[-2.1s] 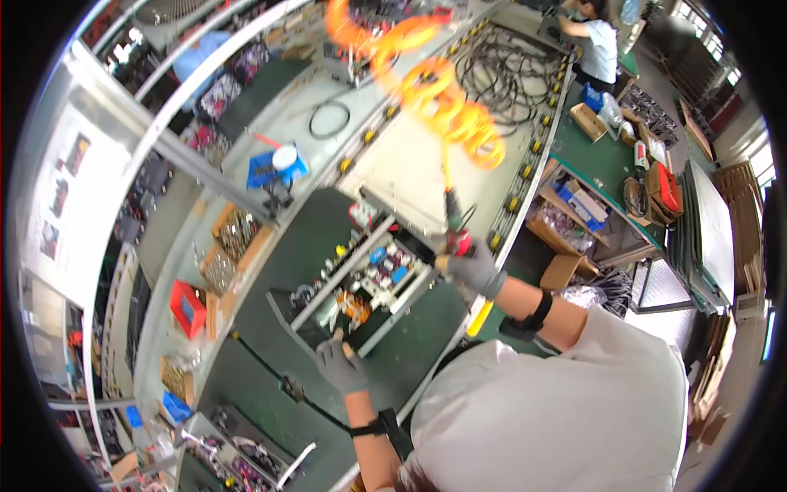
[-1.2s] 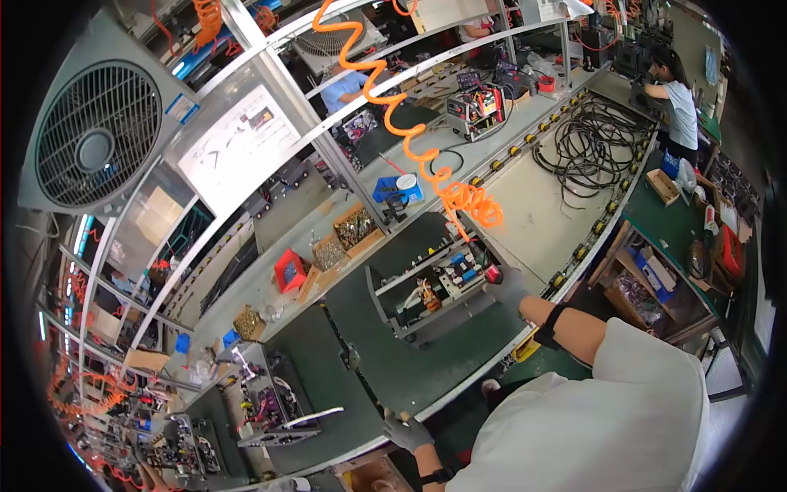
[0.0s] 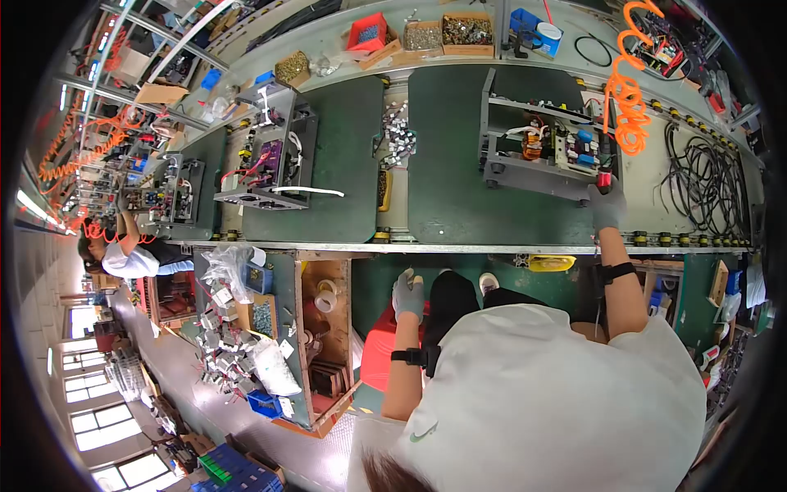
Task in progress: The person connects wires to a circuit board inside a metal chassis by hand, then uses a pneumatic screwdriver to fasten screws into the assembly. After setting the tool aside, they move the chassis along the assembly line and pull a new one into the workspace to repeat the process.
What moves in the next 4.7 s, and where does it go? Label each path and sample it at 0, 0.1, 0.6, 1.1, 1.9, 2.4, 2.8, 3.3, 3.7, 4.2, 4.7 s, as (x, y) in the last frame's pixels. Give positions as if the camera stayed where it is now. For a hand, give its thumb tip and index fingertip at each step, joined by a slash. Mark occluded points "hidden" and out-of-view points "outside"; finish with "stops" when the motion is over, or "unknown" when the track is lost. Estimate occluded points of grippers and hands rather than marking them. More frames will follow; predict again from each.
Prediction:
red pneumatic screwdriver: (604, 180) (609, 181) (590, 172) (601, 185) (589, 188) (521, 167) (529, 162) (629, 181) (627, 170) (616, 132) (607, 123)
gray metal chassis with circuit boards: (268, 148) (268, 148) (268, 148) (238, 161) (231, 164) stops
dark green conveyor pallet: (498, 166) (504, 166) (493, 154) (472, 138) stops
dark green conveyor pallet: (314, 166) (314, 166) (326, 167) (285, 167) (279, 163) stops
left hand: (419, 278)/(410, 271) (407, 264)/(394, 255) (377, 217)/(355, 204) (321, 215)/(305, 204) (343, 207)/(343, 202) (338, 215)/(340, 205) (327, 210)/(328, 205) (317, 187)/(316, 182) (473, 139)/(482, 142) (514, 148)/(521, 154) (509, 144)/(513, 146)
right hand: (592, 185)/(606, 174) (598, 186)/(613, 175) (573, 180)/(583, 180) (584, 189)/(595, 190) (571, 194)/(580, 189) (506, 178)/(514, 160) (505, 168)/(517, 151) (639, 185)/(643, 156) (633, 166)/(635, 143) (622, 133)/(625, 114) (605, 124)/(611, 107)

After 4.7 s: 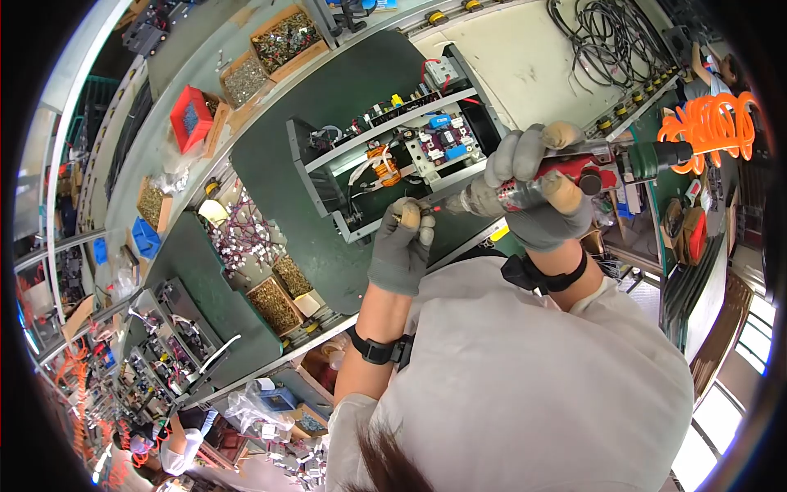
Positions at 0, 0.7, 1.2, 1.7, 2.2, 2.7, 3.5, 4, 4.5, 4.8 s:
red pneumatic screwdriver: (556, 180) (552, 155) (560, 123) (541, 123) (499, 135) (464, 168) (457, 162) (528, 139) (552, 142) (549, 140)
left hand: (406, 206)/(411, 201) (383, 199)/(403, 197) (407, 169)/(405, 163) (407, 184)/(406, 180) (410, 179)/(403, 181) (404, 174)/(399, 177) (400, 163)/(391, 157) (394, 187)/(407, 175) (412, 171)/(430, 166) (427, 173)/(436, 174)
right hand: (553, 184)/(552, 136) (559, 149)/(549, 103) (563, 112)/(558, 82) (524, 118)/(523, 94) (466, 138)/(473, 112) (427, 176)/(430, 157) (419, 175)/(425, 155) (515, 135)/(523, 107) (553, 130)/(555, 100) (546, 131)/(545, 101)

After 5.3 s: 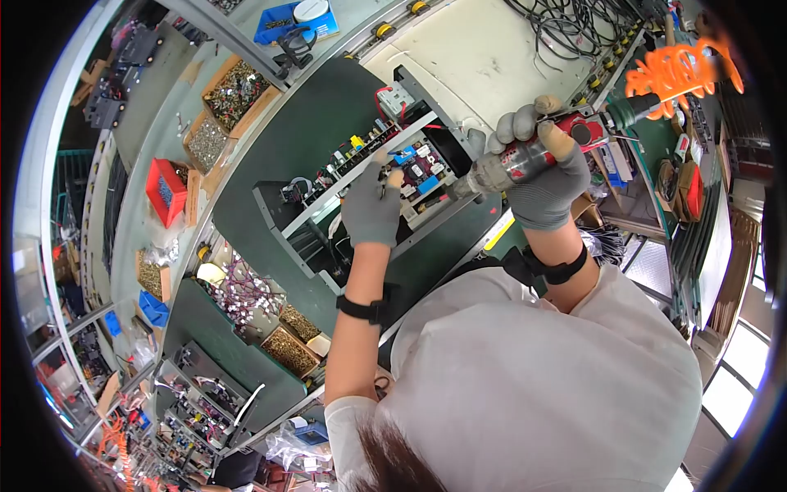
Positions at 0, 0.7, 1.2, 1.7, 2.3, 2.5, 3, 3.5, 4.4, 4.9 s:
red pneumatic screwdriver: (548, 148) (494, 129) (481, 146) (468, 162) (438, 174) (431, 179) (501, 155) (537, 145) (569, 117) (553, 105)
left hand: (394, 176)/(387, 172) (382, 184)/(385, 180) (380, 178)/(390, 172) (372, 182)/(389, 172) (373, 181)/(382, 177) (372, 182)/(380, 177) (390, 195)/(398, 182) (409, 187)/(422, 175) (432, 139)/(427, 122) (421, 143)/(428, 139)
right hand: (550, 129)/(541, 105) (476, 123)/(475, 103) (442, 155)/(444, 128) (427, 173)/(429, 149) (394, 186)/(395, 168) (390, 191)/(389, 170) (491, 147)/(498, 116) (541, 134)/(541, 105) (576, 101)/(567, 80) (552, 89)/(547, 72)

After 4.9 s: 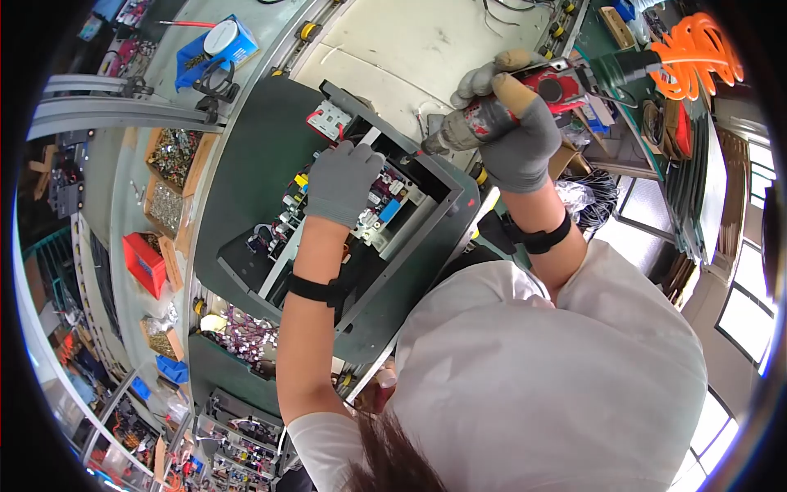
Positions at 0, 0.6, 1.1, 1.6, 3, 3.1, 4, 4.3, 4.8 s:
red pneumatic screwdriver: (516, 108) (478, 122) (457, 167) (421, 190) (366, 96) (389, 113) (506, 263) (547, 262) (536, 270)
gray metal chassis with circuit boards: (344, 212) (344, 212) (344, 212) (344, 212) (333, 222) (317, 234) (336, 197) (381, 93) outside
dark green conveyor pallet: (326, 221) (326, 221) (326, 221) (326, 221) (326, 221) (326, 221) (332, 204) (382, 109) outside
left hand: (368, 167)/(376, 160) (370, 172)/(370, 169) (356, 168)/(364, 164) (361, 158)/(371, 152) (268, 307)/(267, 307) (262, 328)/(258, 328) (328, 320)/(307, 323) (395, 219)/(363, 213) (429, 217)/(433, 205)
right hand: (511, 86)/(501, 61) (457, 112)/(453, 90) (414, 171)/(419, 141) (375, 195)/(379, 174) (364, 129)/(363, 111) (371, 152)/(372, 128) (482, 273)/(495, 253) (530, 268)/(544, 261) (528, 284)/(533, 260)

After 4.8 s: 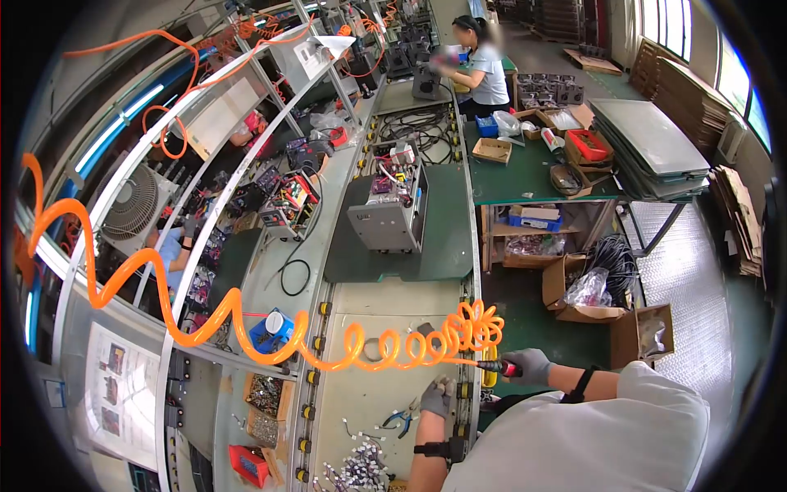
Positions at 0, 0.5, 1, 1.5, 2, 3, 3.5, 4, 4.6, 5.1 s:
red pneumatic screwdriver: (508, 368) (497, 391) (498, 455) (503, 455) (517, 442) (570, 380) (568, 362) (546, 379) (531, 386) (528, 389)
gray metal chassis with circuit boards: hidden hidden hidden hidden hidden (360, 470) (360, 430) stops
dark green conveyor pallet: hidden hidden hidden hidden outside (378, 428) (388, 421) stops
left hand: (442, 384)/(442, 376) (385, 457)/(389, 453) (391, 479)/(394, 477) (401, 474)/(404, 474) outside (461, 428)/(437, 426) (487, 453)/(485, 450) (502, 488)/(499, 483) outside outside
right hand: (508, 379)/(502, 363) (501, 404)/(493, 391) (503, 463)/(494, 446) (509, 463)/(499, 448) (524, 452)/(516, 438) (574, 391)/(570, 376) (574, 372)/(566, 359) (554, 387)/(539, 376) (539, 398)/(524, 389) (534, 401)/(519, 395)

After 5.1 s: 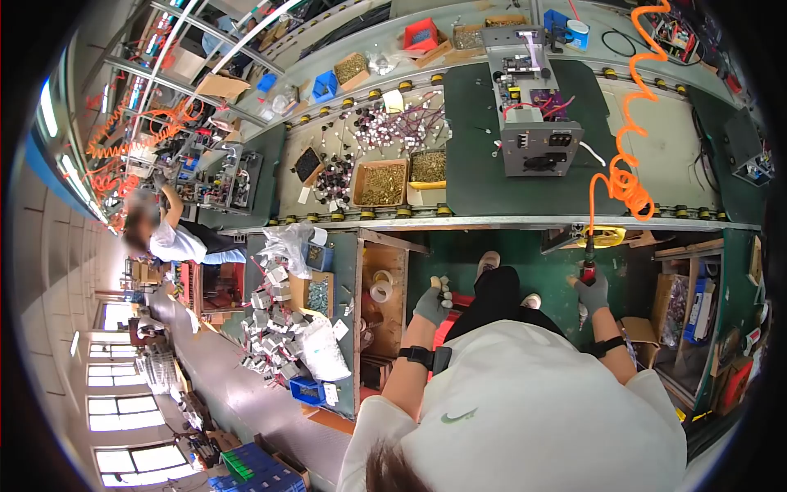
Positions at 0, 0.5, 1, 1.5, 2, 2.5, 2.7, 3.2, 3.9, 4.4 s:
red pneumatic screwdriver: (588, 274) (575, 245) (550, 209) (567, 221) (594, 245) (593, 244) (588, 243) (584, 255) hidden hidden
gray metal chassis with circuit boards: (531, 105) (531, 105) (531, 105) (531, 105) (531, 105) (533, 106) (528, 104) (467, 104) (466, 85) (466, 85)
dark green conveyor pallet: (529, 145) (529, 145) (529, 145) (529, 145) (529, 145) (539, 146) (531, 140) (502, 133) (482, 103) (482, 103)
left hand: (433, 276)/(443, 280) (406, 240)/(411, 240) (346, 176)/(341, 168) (364, 183)/(359, 181) (447, 143)/(450, 141) (507, 151)/(509, 156) (503, 157)/(504, 160) (437, 156)/(447, 149) (424, 95)/(427, 93) (478, 67)/(474, 63)
right hand: (574, 283)/(581, 266) (558, 250)/(566, 236) (531, 209)/(546, 197) (548, 215)/(564, 209) (579, 235)/(595, 233) (579, 239)/(592, 237) (575, 241)/(585, 235) (572, 251)/(587, 249) (563, 162)/(559, 166) (477, 69)/(485, 77)

